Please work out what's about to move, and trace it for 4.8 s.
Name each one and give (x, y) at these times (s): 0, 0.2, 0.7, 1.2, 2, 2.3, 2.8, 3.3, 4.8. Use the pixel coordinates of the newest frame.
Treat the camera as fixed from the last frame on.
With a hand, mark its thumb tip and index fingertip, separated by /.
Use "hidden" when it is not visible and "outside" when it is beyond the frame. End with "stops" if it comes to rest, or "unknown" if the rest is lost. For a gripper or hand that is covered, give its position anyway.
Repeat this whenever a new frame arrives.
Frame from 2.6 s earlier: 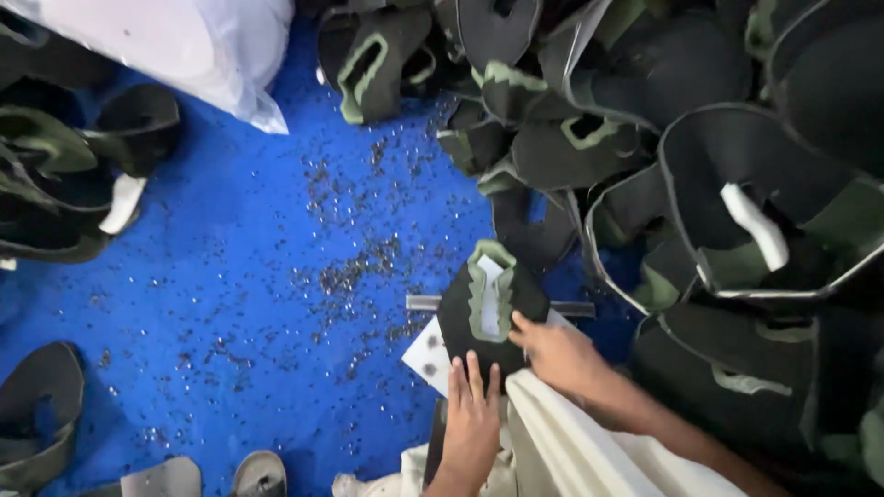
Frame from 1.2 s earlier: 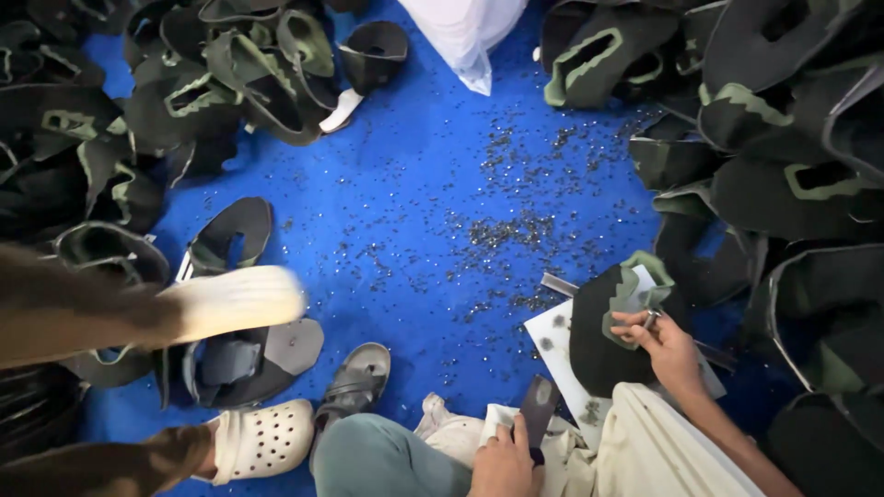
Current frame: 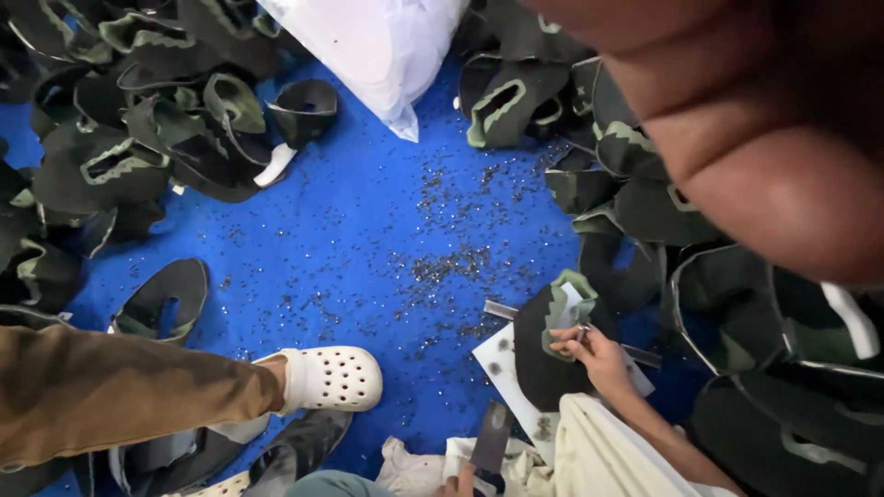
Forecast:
metal hole punch: (580, 334) (582, 332) (586, 331) (589, 333) (584, 332) (584, 333) (579, 325) (576, 334) (584, 308)
flat metal bar with wrapped handle: (488, 453) (489, 453) (492, 456) (490, 464) (489, 461) (489, 463) (487, 468) (485, 426) (465, 411)
left hand: (468, 472)/(470, 458) (472, 487)/(467, 457) outside/(474, 467) outside/(474, 464) outside/(475, 463) outside/(473, 461) outside/(462, 463) (502, 492)/(467, 431) (550, 440)/(520, 413)
right hand: (571, 340)/(569, 339) (571, 338)/(567, 336) (573, 340)/(567, 337) (575, 338)/(570, 337) (575, 341)/(567, 336) (573, 339)/(572, 339) (573, 332)/(570, 328) (568, 341)/(568, 339) (576, 314)/(570, 313)

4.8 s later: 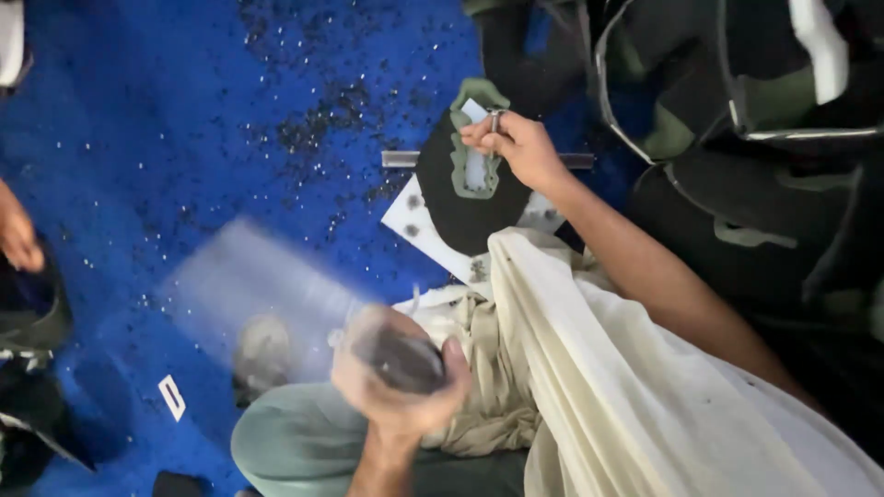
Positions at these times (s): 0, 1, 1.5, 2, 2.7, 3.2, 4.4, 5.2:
metal hole punch: (495, 126) (499, 104) (501, 93) (528, 74) (487, 113) (460, 139) (468, 108) (478, 95)
flat metal bar with wrapped handle: (352, 331) (465, 202) (336, 307) (412, 270) (439, 248) (352, 439) (361, 405) (428, 230)
left hand: (455, 329)/(414, 314) (472, 266)/(445, 249) (448, 322)/(392, 314) (444, 313)/(416, 298) (454, 301)/(422, 286) (436, 331)/(394, 330) (435, 289)/(395, 294) (448, 287)/(413, 259)
right hand: (486, 137)/(480, 137) (486, 137)/(473, 124) (486, 101)/(482, 104) (516, 72)/(506, 79) (451, 180)/(444, 173) (455, 157)/(449, 157) (455, 121)/(453, 118) (471, 99)/(465, 93)

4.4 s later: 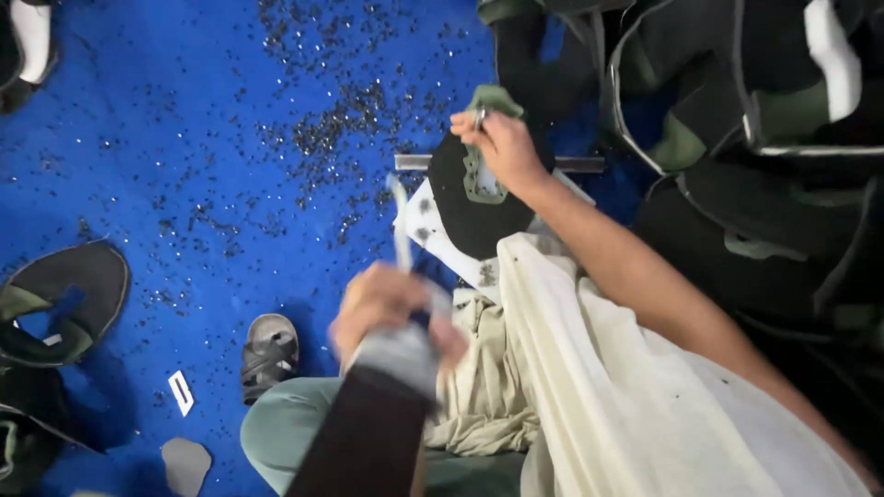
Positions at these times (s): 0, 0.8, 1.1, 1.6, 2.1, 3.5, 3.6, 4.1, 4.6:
metal hole punch: (479, 119) (490, 107) (571, 77) (523, 87) (521, 107) (536, 169) (536, 184) (515, 173) (495, 163)
flat metal bar with wrapped handle: (380, 407) (440, 238) (431, 339) (431, 339) (431, 339) (431, 339) (431, 339) (431, 339) (430, 325)
black shoe upper with green trim: (543, 58) (543, 58) (543, 58) (521, 56) (519, 51) (489, 161) (487, 160) (489, 179) (487, 170)
left hand: (447, 296)/(408, 300) (457, 294)/(422, 266) (432, 307)/(389, 283) (373, 185)/(365, 172) (487, 263)/(480, 241) (438, 205)/(472, 169) (449, 210)/(478, 175) (483, 281)/(493, 242) (444, 353)/(404, 321)
right hand: (466, 132)/(465, 128) (483, 110)/(477, 104) (551, 90)/(541, 78) (519, 96)/(525, 79) (520, 112)/(523, 85) (536, 171)/(515, 132) (542, 181)/(516, 148) (519, 217)/(504, 201) (487, 174)/(484, 173)

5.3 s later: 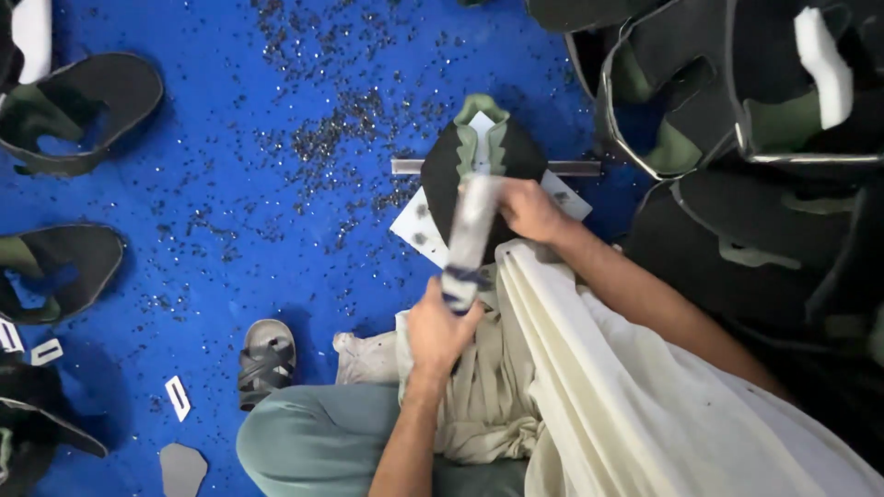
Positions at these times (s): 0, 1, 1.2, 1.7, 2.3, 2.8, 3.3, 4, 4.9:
metal hole punch: hidden (490, 135) (487, 159) (495, 119) (494, 110) (524, 92) (459, 174) (459, 178) (475, 121)
flat metal bar with wrapped handle: (467, 255) (337, 293) (399, 388) (338, 420) (338, 261) (411, 274) (336, 482) (383, 382) (385, 274)
left hand: (477, 310)/(443, 288) (442, 342)/(409, 335) (473, 311)/(431, 292) (456, 349)/(395, 330) (442, 333)/(382, 322) (445, 312)/(420, 302) (439, 390)/(391, 369) (446, 324)/(406, 308) (438, 318)/(403, 316)
right hand: (491, 196)/(474, 187) (485, 144)/(479, 146) (480, 169)/(470, 160) (483, 132)/(479, 132) (487, 111)/(483, 116) (509, 102)/(504, 108) (455, 187)/(445, 184) (456, 184)/(442, 179) (468, 114)/(463, 119)

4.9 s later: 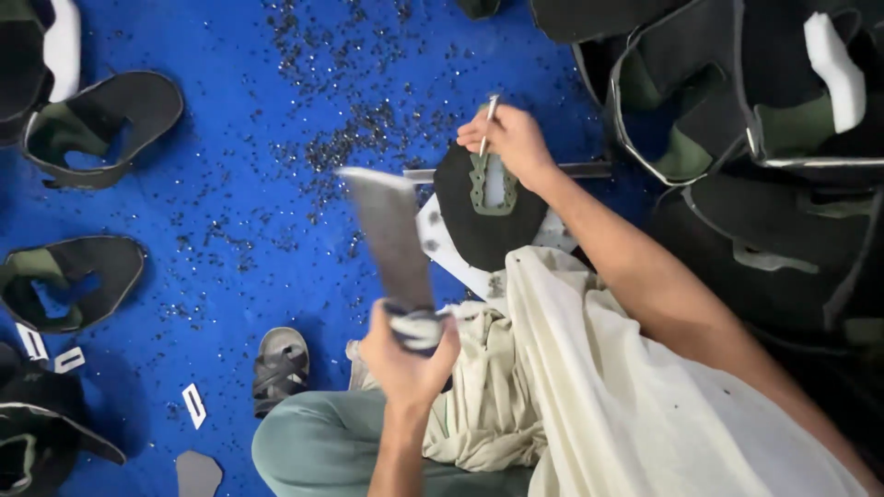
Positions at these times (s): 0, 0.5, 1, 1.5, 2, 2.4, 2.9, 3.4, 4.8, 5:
metal hole punch: (488, 124) (502, 112) (475, 138) (558, 141) (568, 151) (562, 131) (552, 95) hidden hidden (518, 144)
flat metal bar with wrapped handle: (401, 276) (437, 268) (443, 217) (429, 346) (429, 346) (429, 346) (429, 346) (429, 346) (477, 261) (433, 281)
black shoe upper with green trim: (477, 7) (477, 7) (477, 7) (477, 7) (477, 7) (502, 73) (489, 105) (495, 182) stops
left hand: (451, 319)/(417, 317) (466, 302)/(440, 291) (467, 262)/(433, 257) (450, 226)/(411, 217) outside (496, 220)/(507, 194) (440, 132)/(448, 98) (480, 262)/(496, 224) (489, 318)/(452, 295) (470, 327)/(436, 313)
right hand: (480, 117)/(476, 122) (488, 107)/(480, 114) (474, 139)/(471, 130) (561, 122)/(547, 131) (573, 129)/(548, 140) (559, 129)/(533, 136) (522, 118)/(506, 81) (547, 232)/(517, 199) (503, 197)/(486, 183) (508, 148)/(504, 155)

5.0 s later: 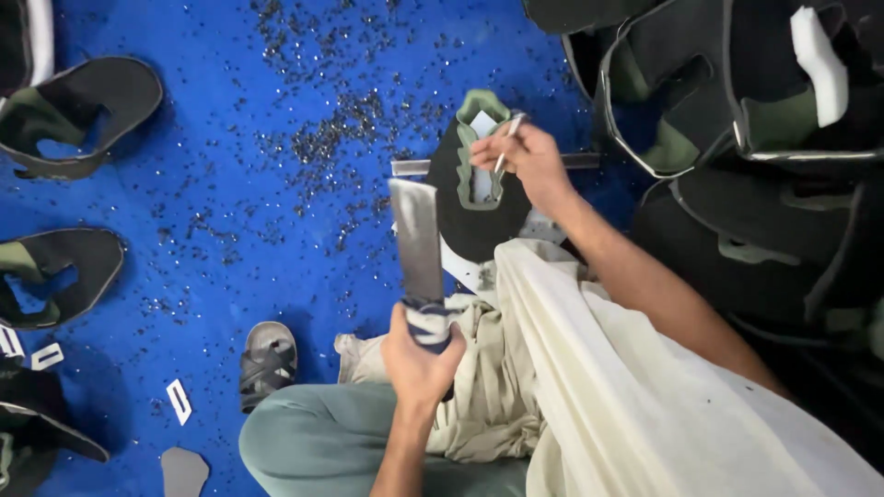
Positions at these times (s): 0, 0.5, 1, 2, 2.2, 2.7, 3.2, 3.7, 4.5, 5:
metal hole punch: (507, 144) (499, 150) (491, 157) (498, 117) (489, 122) (460, 174) (468, 171) (460, 167) (472, 154) (470, 140)
flat metal bar with wrapped handle: (423, 279) (465, 255) (409, 365) (382, 255) (388, 374) (394, 289) (439, 273) (367, 432) (430, 263) (441, 222)
left hand: (459, 324)/(426, 311) (479, 307)/(450, 285) (468, 299)/(440, 290) (460, 307)/(410, 290) (453, 277)/(421, 273) (441, 334)/(404, 329) (459, 319)/(431, 306) (431, 332)/(397, 332) (452, 299)/(425, 288) (452, 279)/(420, 260)
right hand: (498, 147)/(493, 154) (497, 183)/(481, 175) (489, 162)/(478, 158) (491, 111)/(485, 118) (482, 128)/(478, 121) (457, 166)/(454, 172) (458, 190)/(447, 181) (454, 175)/(447, 173) (460, 155)/(450, 153) (461, 155)/(448, 144)

